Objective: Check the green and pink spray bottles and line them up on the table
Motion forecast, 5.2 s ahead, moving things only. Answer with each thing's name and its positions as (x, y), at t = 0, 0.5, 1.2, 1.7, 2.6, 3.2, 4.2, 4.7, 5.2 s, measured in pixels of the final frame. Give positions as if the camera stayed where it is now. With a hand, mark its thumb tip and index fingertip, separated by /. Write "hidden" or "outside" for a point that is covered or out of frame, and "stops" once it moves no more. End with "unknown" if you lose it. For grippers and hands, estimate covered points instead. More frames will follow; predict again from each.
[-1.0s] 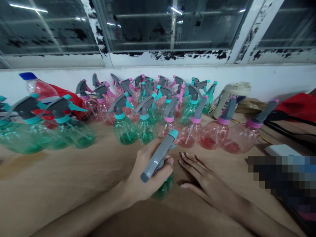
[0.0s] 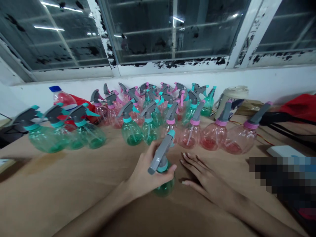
green spray bottle: (162, 169) (154, 172) (101, 145) (109, 135) (109, 129) stops
green spray bottle: (130, 126) (130, 126) (129, 130) (131, 130) (131, 153) (149, 184) (157, 173) (162, 167) (162, 167)
left hand: (172, 166)/(169, 144) (161, 182)/(158, 160) (106, 148)/(98, 141) (114, 136)/(107, 129) (115, 161)/(109, 139) (158, 167)/(160, 155) unknown
right hand: (184, 183)/(181, 160) (183, 180)/(180, 161) (125, 135)/(134, 120) (123, 134)/(135, 121) (123, 163)/(138, 149) (141, 212)/(152, 170) (184, 175)/(181, 156) (187, 176)/(183, 158) (188, 176)/(183, 157)

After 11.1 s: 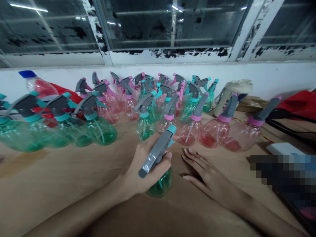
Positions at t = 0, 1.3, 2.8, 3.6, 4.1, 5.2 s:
green spray bottle: (158, 169) (148, 165) (122, 123) stops
green spray bottle: (145, 122) (145, 122) (136, 131) (161, 190) (163, 173) (165, 163)
left hand: (168, 154)/(169, 153) (159, 152)/(158, 153) (113, 156)/(108, 137) (167, 158)/(174, 151) (165, 155)/(168, 156) (166, 155)/(172, 153)
right hand: (186, 178)/(182, 156) (186, 177)/(181, 156) (136, 137)/(149, 124) (176, 187)/(176, 158) (185, 180)/(180, 166) (186, 182)/(180, 160)

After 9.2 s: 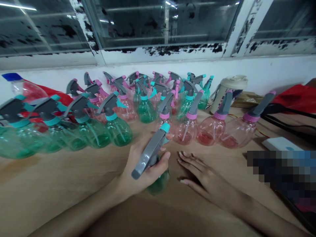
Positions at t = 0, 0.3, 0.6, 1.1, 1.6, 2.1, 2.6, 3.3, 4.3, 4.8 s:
green spray bottle: (156, 167) (156, 167) (154, 168) (156, 167) (156, 170) (149, 170) (143, 146) (139, 124) stops
pink spray bottle: (165, 120) (165, 120) (165, 120) (165, 120) (165, 120) (165, 120) (165, 120) (165, 123) (173, 198) (162, 175)
left hand: (167, 152)/(171, 139) (166, 151)/(171, 139) (163, 152)/(168, 148) (167, 151)/(171, 141) (170, 162)/(168, 142) (155, 179)/(147, 154) unknown
right hand: (184, 183)/(177, 160) (184, 182)/(177, 160) (184, 182)/(177, 160) (184, 182)/(177, 160) (183, 181)/(177, 159) (184, 182)/(177, 161) (174, 136)/(178, 121) (156, 126)/(170, 114) outside/(165, 188) (186, 180)/(182, 159)

